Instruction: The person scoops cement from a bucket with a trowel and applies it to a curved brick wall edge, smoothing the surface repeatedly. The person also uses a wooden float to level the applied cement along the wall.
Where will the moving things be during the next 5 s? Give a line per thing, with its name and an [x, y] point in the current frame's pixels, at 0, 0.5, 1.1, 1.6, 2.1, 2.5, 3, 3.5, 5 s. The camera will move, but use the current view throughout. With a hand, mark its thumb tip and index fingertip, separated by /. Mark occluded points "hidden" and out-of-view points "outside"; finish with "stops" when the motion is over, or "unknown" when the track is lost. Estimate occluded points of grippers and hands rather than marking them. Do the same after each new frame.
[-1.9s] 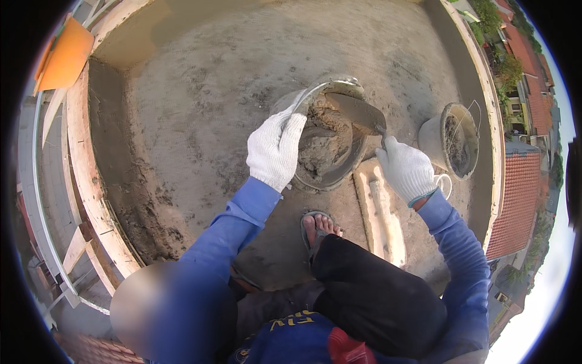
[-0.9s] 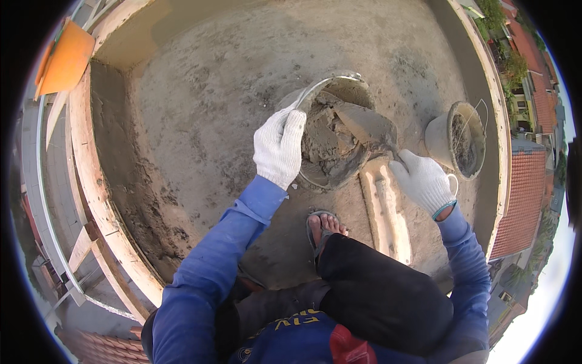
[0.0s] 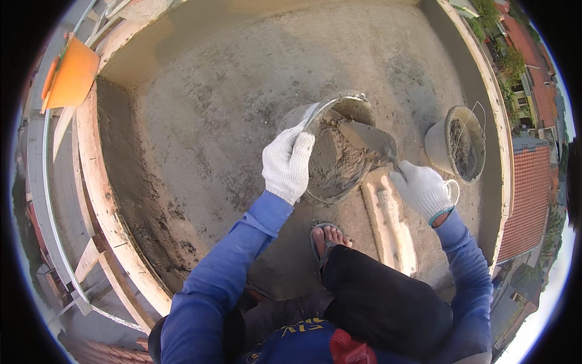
grey cement bucket with wire handle: [331, 147] [336, 148] [335, 149] [334, 145] [307, 137] [298, 131] stops
steel trowel with wooden handle: [375, 142] [379, 125] [339, 183] [359, 157] [339, 157] [286, 145] [205, 196] [148, 194] [150, 251]
left hand: [307, 138]/[306, 131] [327, 143]/[323, 131] [313, 138]/[312, 128] [304, 134]/[306, 128] [254, 118]/[261, 123] [229, 224]/[218, 214] [164, 301]/[140, 275] [174, 293]/[151, 260] [164, 293]/[148, 267]
right hand: [388, 182]/[397, 182] [388, 159]/[399, 156] [356, 204]/[362, 207] [374, 194]/[383, 192] [370, 190]/[369, 200] [322, 171]/[316, 177] [227, 215]/[232, 220] [158, 217]/[166, 218] [160, 255]/[161, 269]

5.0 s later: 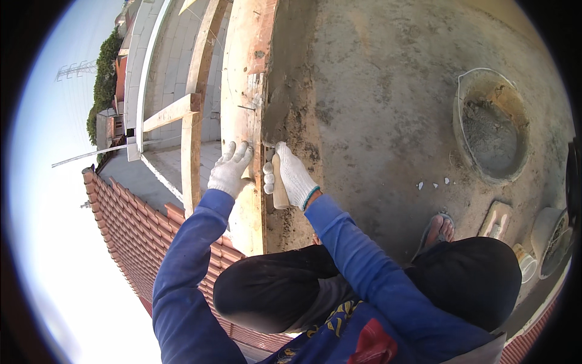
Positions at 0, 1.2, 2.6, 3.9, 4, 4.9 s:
steel trowel with wooden handle: [272, 135] [276, 99] [320, 92] [273, 144] [272, 144] [274, 150]
right hand: [282, 144]/[272, 159] [290, 107]/[280, 121] [327, 97]/[332, 111] [281, 152]/[275, 167] stops

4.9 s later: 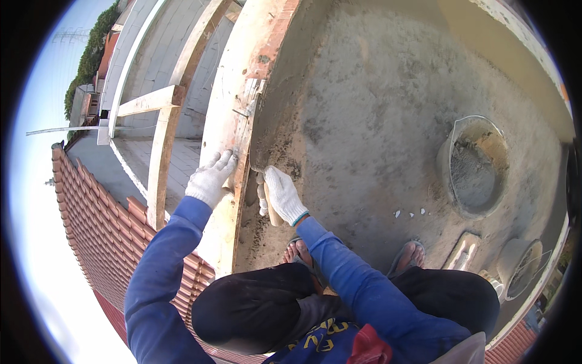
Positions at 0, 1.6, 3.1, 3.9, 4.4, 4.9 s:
grey cement bucket with wire handle: [475, 167] [475, 167] [475, 167] [475, 167] [475, 167] [482, 176]
steel trowel with wooden handle: [259, 161] [303, 80] outside [515, 184] [479, 180] [482, 194]
left hand: [227, 191]/[233, 158] [230, 192]/[236, 156] [234, 187]/[242, 155] [300, 188]/[300, 167] [455, 180]/[449, 156] [452, 176]/[448, 151]
right hand: [266, 169]/[260, 181] [306, 87]/[297, 100] outside/[301, 12] [507, 225]/[513, 226] [485, 203]/[491, 209] [489, 228]/[485, 237]

